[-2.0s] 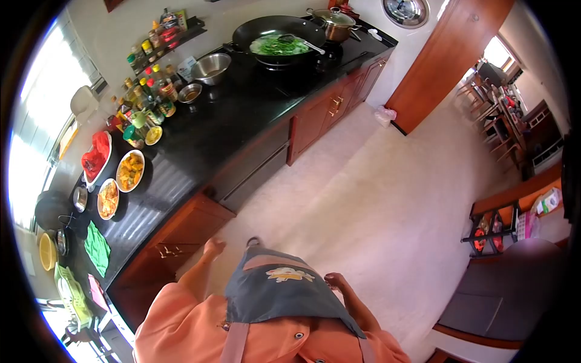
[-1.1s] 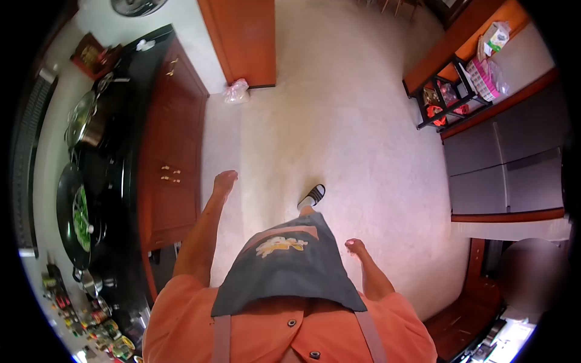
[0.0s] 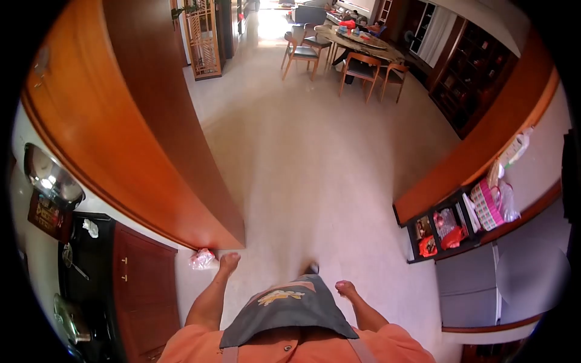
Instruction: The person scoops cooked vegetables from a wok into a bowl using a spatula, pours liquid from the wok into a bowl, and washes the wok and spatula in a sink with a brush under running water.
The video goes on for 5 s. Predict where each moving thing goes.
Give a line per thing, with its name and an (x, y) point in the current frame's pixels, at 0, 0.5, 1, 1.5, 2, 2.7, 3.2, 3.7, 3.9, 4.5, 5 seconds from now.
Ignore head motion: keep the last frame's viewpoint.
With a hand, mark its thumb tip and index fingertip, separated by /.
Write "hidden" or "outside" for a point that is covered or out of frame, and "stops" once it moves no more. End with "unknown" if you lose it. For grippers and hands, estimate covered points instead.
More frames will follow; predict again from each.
left hand: (237, 259)/(238, 259) (245, 257)/(248, 262) (262, 221)/(266, 223) (284, 196)/(286, 199) (304, 171)/(307, 176) (337, 194)/(339, 196) (351, 242)/(351, 243) (364, 302)/(363, 300) (356, 304)/(355, 302) outside outside
right hand: (335, 285)/(334, 288) (346, 213)/(346, 214) (297, 145)/(296, 148) (274, 127)/(274, 129) (272, 120)/(274, 119) (271, 136)/(273, 136) (290, 168)/(290, 168) (260, 253)/(259, 252) (239, 289)/(238, 287) outside/(207, 361) outside

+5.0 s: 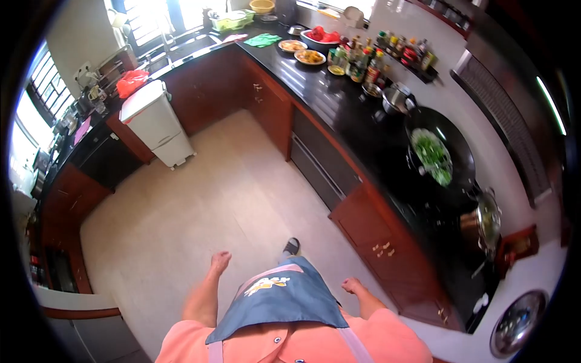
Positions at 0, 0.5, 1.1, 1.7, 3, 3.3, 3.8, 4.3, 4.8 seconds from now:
metal spatula: (430, 165) (430, 165) (430, 165) (430, 165) (448, 139) (440, 141) (438, 136) (450, 165) (437, 160)
large steel bowl: (396, 100) (396, 100) (396, 100) (396, 100) (396, 100) (396, 100) (396, 100) (395, 106) (384, 110)
left hand: (229, 256)/(228, 256) (228, 260)/(228, 266) (199, 144)/(200, 146) (213, 142)/(211, 144) (340, 109)/(340, 114) (372, 95)/(371, 101) (388, 99)/(384, 106) (386, 107)/(384, 111) (371, 108)/(370, 110)
right hand: (341, 285)/(342, 287) (285, 168)/(286, 168) (250, 117)/(251, 120) (273, 93)/(275, 96) (446, 149)/(449, 154) (437, 150)/(441, 154) (439, 147)/(443, 150) (452, 175)/(452, 180) (440, 166)/(435, 168)

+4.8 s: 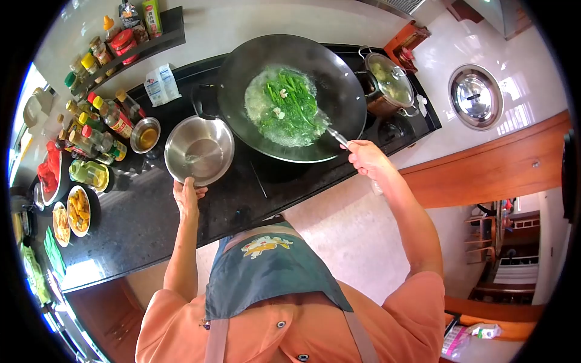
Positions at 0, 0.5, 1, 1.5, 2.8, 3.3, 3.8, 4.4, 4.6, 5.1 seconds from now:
metal spatula: (328, 128) (302, 130) (283, 132) (276, 129) (320, 116) (300, 132) (300, 110) (328, 101) (341, 109) (328, 110)
green leafy vegetables: (290, 107) (277, 99) (259, 110) (287, 105) (294, 113) (289, 104) (286, 107) stops
left hand: (191, 177)/(189, 173) (189, 179)/(187, 173) (190, 177)/(189, 175) (189, 181)/(186, 177) (184, 196)/(179, 194) (207, 205)/(205, 199) (227, 220)/(227, 214) (223, 229)/(222, 223) (223, 231)/(222, 224) (236, 223)/(235, 215)
right hand: (349, 143)/(344, 149) (316, 167)/(316, 162) (291, 195)/(303, 176) (303, 180)/(309, 162) (365, 161)/(365, 143) (350, 165)/(348, 148) (337, 143)/(334, 127) (359, 139)/(355, 120) (372, 146)/(370, 131) (359, 148)/(359, 135)

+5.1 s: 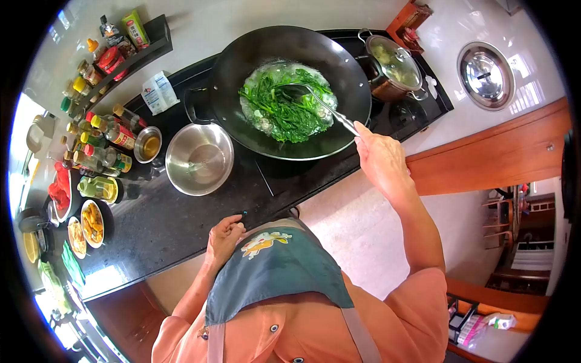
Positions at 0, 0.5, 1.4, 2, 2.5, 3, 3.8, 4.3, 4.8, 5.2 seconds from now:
metal spatula: (323, 103) (291, 98) (326, 134) (342, 123) (357, 108) (360, 108) (351, 104) stops
left hand: (240, 226)/(239, 217) (242, 229)/(240, 219) (229, 240)/(228, 235) (197, 223)/(201, 222) (204, 202)/(185, 195) (210, 200)/(188, 195) unknown
right hand: (360, 142)/(360, 128) (331, 132)/(329, 119) (384, 168)/(379, 150) (384, 157)/(381, 141) (373, 155)/(377, 143) (369, 156)/(374, 143) (364, 154)/(368, 141) stops

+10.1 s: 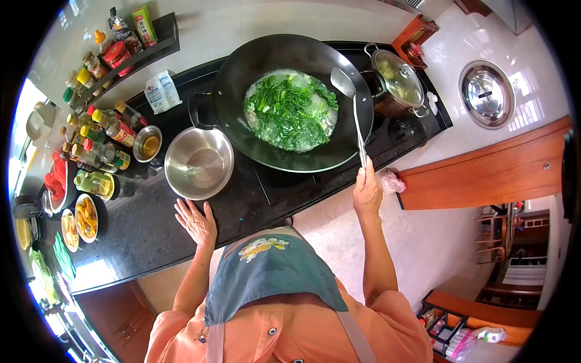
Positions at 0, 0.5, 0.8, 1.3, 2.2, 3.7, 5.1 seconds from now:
metal spatula: (355, 113) (349, 115) (327, 112) (349, 121) (313, 107) (367, 105) (327, 115)
large steel bowl: (199, 162) (199, 162) (199, 162) (199, 162) (199, 162) (199, 162) (175, 204)
green leafy vegetables: (290, 111) (290, 111) (290, 111) (290, 110) (290, 111) (288, 112) (273, 108)
right hand: (362, 171)/(369, 157) (363, 166)/(366, 153) (354, 157)/(357, 145) (376, 172)/(379, 157) (343, 150)/(345, 135) (400, 134)/(400, 135) (345, 118)/(347, 128)

